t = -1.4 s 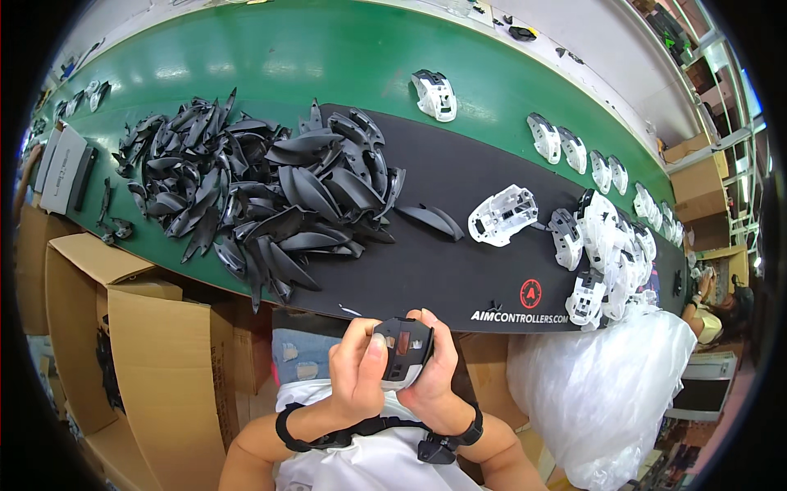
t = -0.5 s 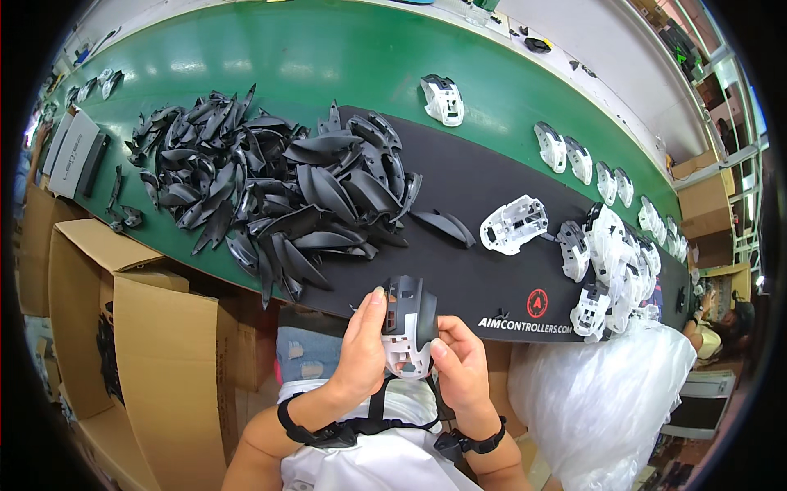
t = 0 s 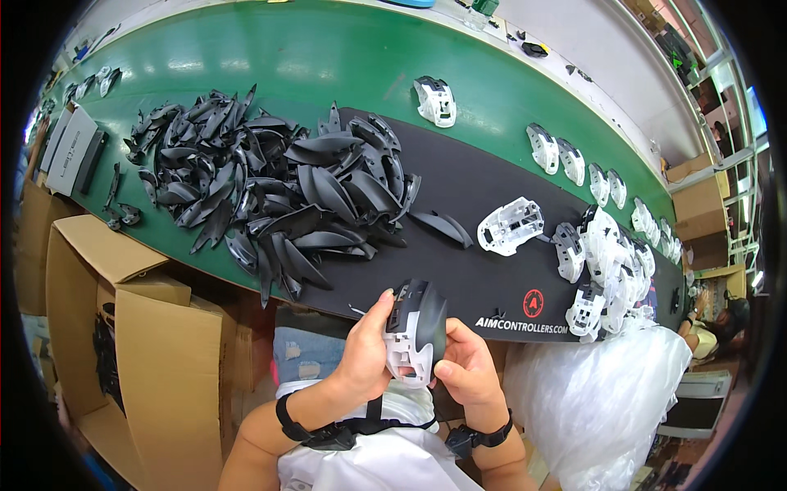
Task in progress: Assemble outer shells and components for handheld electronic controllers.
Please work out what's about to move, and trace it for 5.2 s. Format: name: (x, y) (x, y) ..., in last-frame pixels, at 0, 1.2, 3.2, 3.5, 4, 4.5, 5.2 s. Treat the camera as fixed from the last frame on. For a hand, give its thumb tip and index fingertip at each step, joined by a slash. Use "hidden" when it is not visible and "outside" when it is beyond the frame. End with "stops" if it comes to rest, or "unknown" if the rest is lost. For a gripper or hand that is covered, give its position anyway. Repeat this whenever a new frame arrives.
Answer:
white and black mouse shell: (414, 334) (443, 98) stops
white and black mouse shell: (509, 226) (509, 226) (509, 226) (509, 226) (509, 226) (499, 220) (495, 211)
curved black side panel: (443, 228) (443, 228) (443, 228) (443, 228) (443, 228) (477, 231) (520, 234)
left hand: (381, 294)/(419, 308) (421, 326)/(418, 314) (417, 313)/(413, 307) (419, 316)/(417, 313) (403, 322)/(405, 315) (494, 237)/(495, 214) (497, 227)/(486, 202)
right hand: (436, 365)/(428, 334) (469, 169)/(463, 158) (522, 344)/(526, 346) (517, 347)/(524, 342) (541, 251)/(542, 238) (494, 246)/(494, 212) (507, 246)/(518, 203)

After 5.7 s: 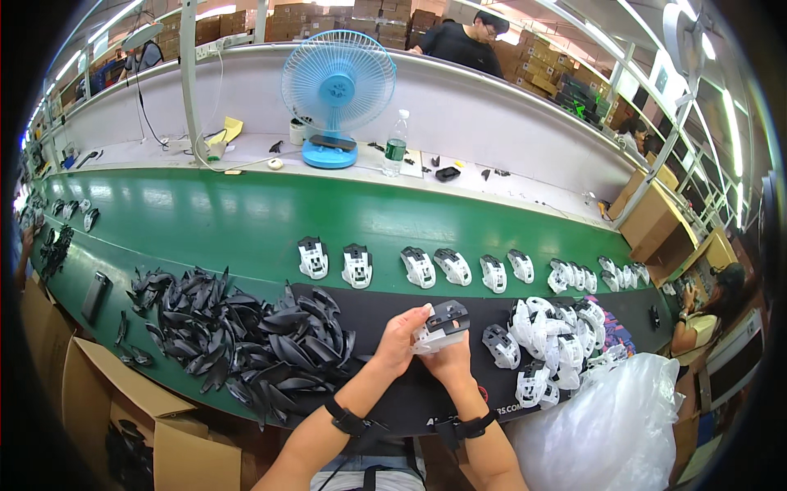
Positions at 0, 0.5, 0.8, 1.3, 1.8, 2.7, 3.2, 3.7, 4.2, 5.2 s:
white and black mouse shell: (441, 327) (411, 315) (413, 319) (408, 325) (404, 326) (418, 338) (408, 336) stops
curved black side panel: (437, 334) (435, 318) (442, 296) (430, 318) (421, 325) (433, 341) (423, 334) (421, 338) (418, 340) (425, 341)
left hand: (424, 311)/(435, 312) (387, 306)/(410, 306) (390, 310)/(402, 303) (396, 313)/(398, 313) (390, 309)/(394, 318) (417, 327)/(405, 338) (401, 319)/(405, 331) (399, 318)/(402, 332) (395, 317)/(405, 328) (393, 313)/(411, 318)
right hand: (419, 346)/(427, 325) (424, 328)/(439, 308) (435, 305)/(440, 308) (439, 298)/(428, 296) (428, 309)/(418, 304) (426, 316)/(417, 326) (421, 314)/(411, 321) (420, 313)/(408, 319) (421, 309)/(408, 317) (426, 304)/(416, 314)

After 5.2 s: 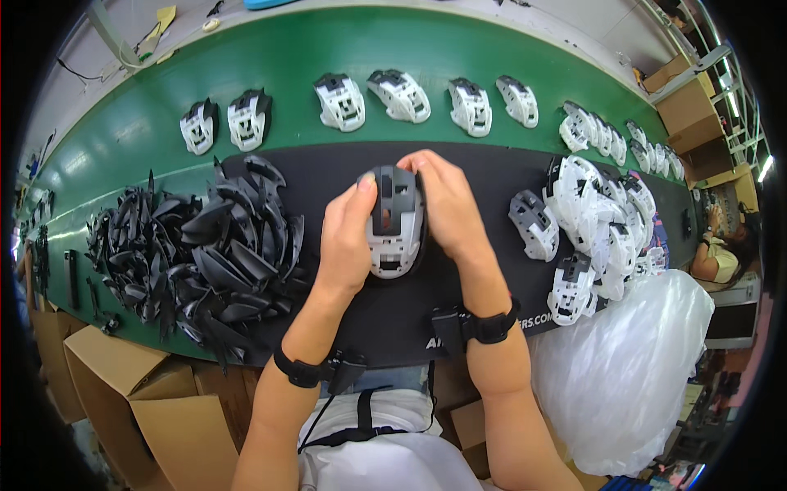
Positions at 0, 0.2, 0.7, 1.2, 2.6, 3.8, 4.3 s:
white and black mouse shell: (395, 222) (386, 209) (387, 217) (391, 215) (250, 102) (162, 107) (162, 107)
white and black mouse shell: (339, 102) (339, 102) (339, 102) (339, 102) (339, 102) (578, 153) (413, 223)
curved black side panel: (423, 215) (422, 194) (420, 202) (423, 201) hidden hidden hidden
curved black side panel: hidden hidden hidden hidden (360, 225) hidden (482, 198)
left hand: (364, 178)/(395, 182) (351, 168)/(383, 167) (358, 177)/(392, 175) (373, 184)/(390, 204) (254, 77)/(239, 90) (595, 240)/(512, 92) (386, 187)/(404, 195)
right hand: (421, 156)/(406, 172) (430, 144)/(408, 162) (426, 151)/(396, 175) (421, 157)/(398, 170) (368, 238)/(366, 205) (361, 186)/(380, 157) (482, 171)/(477, 122)

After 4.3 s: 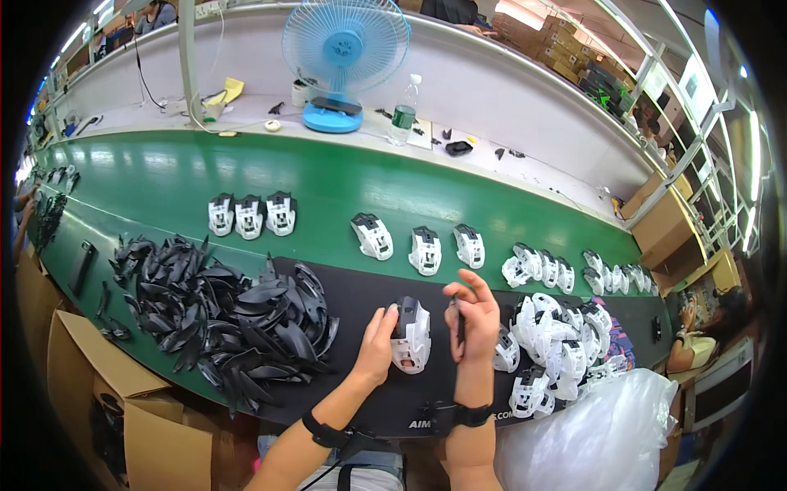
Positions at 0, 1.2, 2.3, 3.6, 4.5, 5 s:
white and black mouse shell: (409, 335) (390, 327) (297, 225) (275, 228) stops
white and black mouse shell: (371, 236) (371, 236) (371, 236) (483, 280) (401, 324) (409, 329)
curved black side panel: (459, 322) (412, 329) hidden hidden hidden hidden
curved black side panel: hidden hidden (335, 335) (448, 339) (419, 320) (433, 323)
left hand: (394, 308)/(405, 316) (373, 311)/(380, 321) (313, 199)/(289, 206) (507, 272)/(466, 221) (403, 309)/(395, 298) (413, 317)/(404, 297)
right hand: (460, 304)/(461, 271) (424, 299)/(401, 305) (339, 335)/(337, 324) (471, 280)/(453, 275) (426, 293)/(406, 313) (433, 288)/(412, 299)

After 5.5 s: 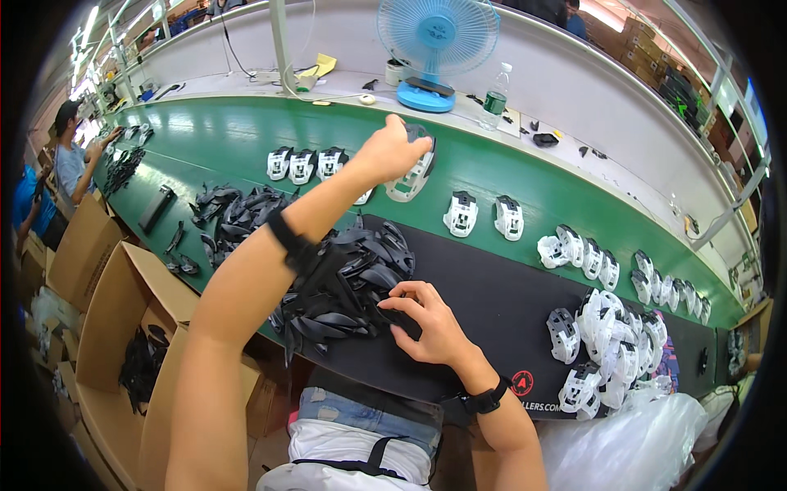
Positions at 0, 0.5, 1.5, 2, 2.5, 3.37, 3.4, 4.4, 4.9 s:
white and black mouse shell: (411, 166) (392, 195) (389, 185) (385, 172) stops
white and black mouse shell: (460, 214) (460, 214) (530, 192) (477, 308) (457, 293) (450, 292) (449, 293) (456, 291) (461, 180)
curved black side panel: (396, 319) (431, 299) (487, 279) (522, 292) (476, 293) (473, 290) (470, 291) (472, 288) (464, 176)
left hand: (430, 142)/(397, 129) (408, 181)/(393, 166) (549, 206)/(514, 158) (492, 309)/(477, 279) (459, 274)/(455, 264) (451, 269)/(448, 265) (452, 269)/(449, 265) (448, 267)/(441, 252) (451, 145)/(418, 149)
right hand: (396, 323)/(388, 308) (429, 302)/(431, 293) (484, 285)/(494, 284) (531, 263)/(520, 288) (486, 270)/(477, 284) (484, 270)/(478, 290) (483, 270)/(477, 290) (487, 263)/(467, 274) (443, 297)/(434, 279)

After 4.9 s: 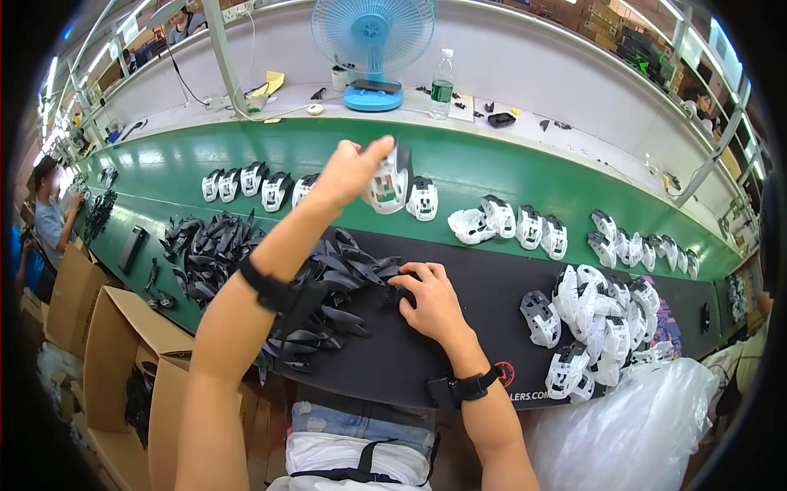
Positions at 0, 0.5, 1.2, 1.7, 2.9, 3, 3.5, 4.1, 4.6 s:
white and black mouse shell: (389, 178) (361, 185) stops
white and black mouse shell: (422, 198) (422, 198) (449, 168) (434, 287) (425, 290) (421, 294) (390, 196) (372, 203) (357, 201)
curved black side panel: (402, 292) (408, 287) (446, 265) (454, 282) (442, 284) (439, 288) (412, 186) hidden hidden
curved black side panel: hidden hidden hidden hidden hidden hidden hidden (412, 287) (436, 276)
left hand: (385, 142)/(358, 152) (376, 173)/(354, 159) (469, 182)/(440, 152) (421, 261)/(428, 269) (409, 271)/(414, 275) (397, 272)/(406, 277) (361, 154)/(386, 165) (366, 173)/(354, 179) (440, 237)/(426, 206)
right hand: (408, 298)/(395, 281) (400, 288)/(408, 281) (443, 266)/(444, 239) (464, 252)/(448, 251) (449, 256)/(423, 263) (452, 259)/(418, 268) (412, 279)/(398, 260) (419, 293)/(417, 271) (430, 279)/(431, 260)

